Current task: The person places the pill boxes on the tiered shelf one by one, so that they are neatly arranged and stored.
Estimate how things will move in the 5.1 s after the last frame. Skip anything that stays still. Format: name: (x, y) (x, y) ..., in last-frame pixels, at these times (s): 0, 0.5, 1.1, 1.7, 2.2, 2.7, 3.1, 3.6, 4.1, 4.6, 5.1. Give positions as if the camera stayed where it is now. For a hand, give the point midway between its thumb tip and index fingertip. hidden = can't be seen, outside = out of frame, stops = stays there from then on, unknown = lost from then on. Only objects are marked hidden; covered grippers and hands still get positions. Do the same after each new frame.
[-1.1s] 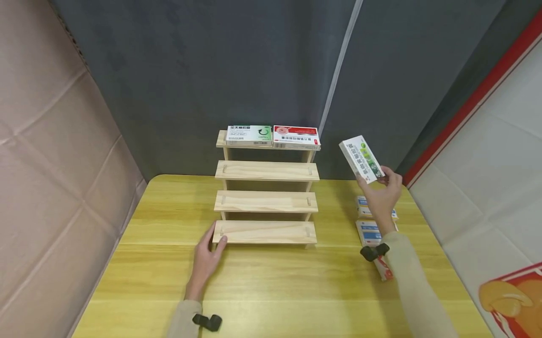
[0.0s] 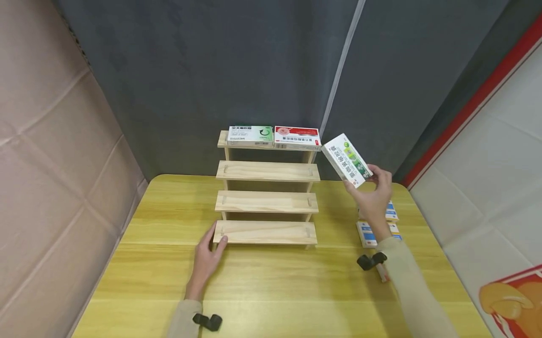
white and green pill box: (346, 161) (337, 163) (320, 170) (304, 174) (292, 173) (276, 172) (268, 169) (255, 168) (250, 169) stops
right hand: (358, 173) (350, 176) (336, 181) (322, 183) (310, 181) (294, 177) (284, 173) (272, 171) (266, 170) (265, 170) (275, 172)

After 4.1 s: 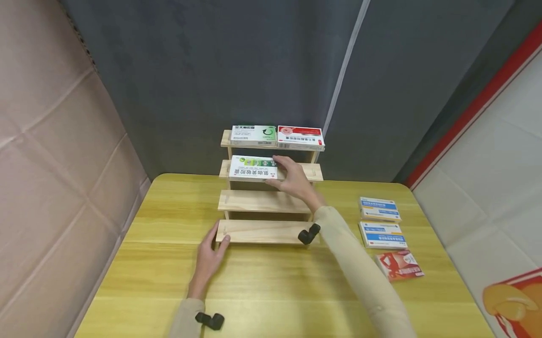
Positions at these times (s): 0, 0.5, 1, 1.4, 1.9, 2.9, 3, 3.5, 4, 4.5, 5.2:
right hand: (269, 169) (268, 169) (278, 172) (291, 175) (303, 178) (340, 191) (344, 193) (363, 206) (370, 225) (382, 240) (401, 261)

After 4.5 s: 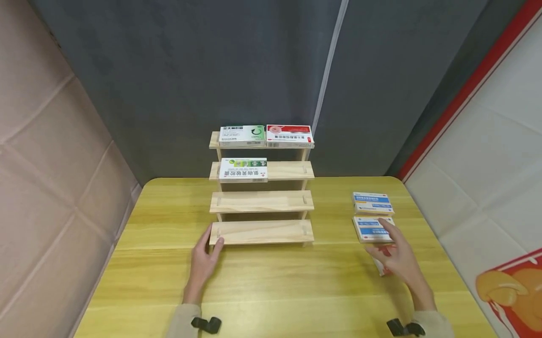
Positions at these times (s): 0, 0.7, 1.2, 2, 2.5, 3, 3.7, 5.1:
red pill box: (386, 259) (386, 259) (394, 261) (386, 259) (383, 262) (378, 259) (377, 245) (353, 217)
right hand: (375, 235) (394, 254) (395, 262) (396, 263) (396, 268) (394, 265) (394, 250) (371, 221)

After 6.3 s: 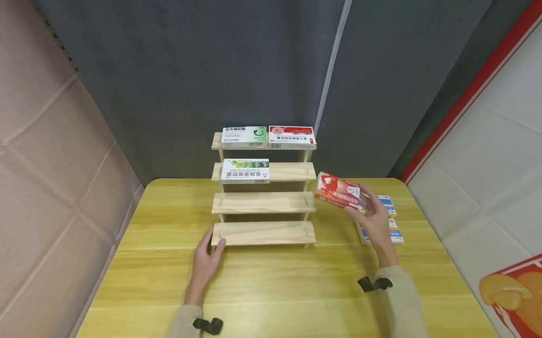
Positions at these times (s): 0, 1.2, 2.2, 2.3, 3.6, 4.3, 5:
red pill box: (340, 192) (313, 173) (295, 170) stops
right hand: (355, 196) (329, 176) (310, 171) (309, 171) (322, 174) (343, 184) (364, 194)

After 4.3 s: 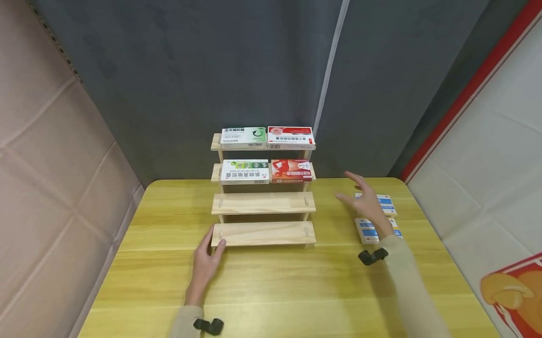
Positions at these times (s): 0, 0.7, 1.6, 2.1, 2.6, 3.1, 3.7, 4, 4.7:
right hand: (342, 184) (364, 194) (382, 208) (387, 217) (390, 223) (389, 228) (391, 235) stops

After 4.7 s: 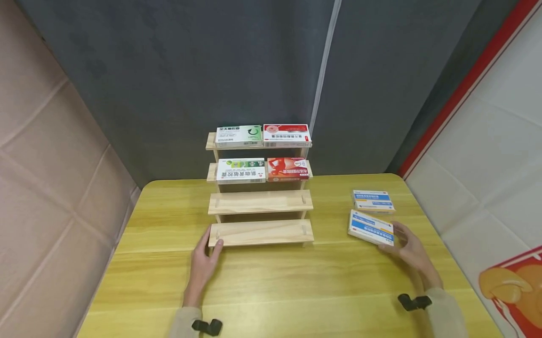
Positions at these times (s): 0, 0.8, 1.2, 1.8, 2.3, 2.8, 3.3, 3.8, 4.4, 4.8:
blue, white and yellow pill box: (371, 228) (367, 226) (361, 223) (349, 222) (340, 220) (324, 221) (306, 218) (293, 212) (271, 210) (258, 208)
right hand: (389, 235) (385, 232) (379, 230) (366, 228) (357, 226) (342, 226) (323, 221) (310, 216) (289, 211) (274, 210)

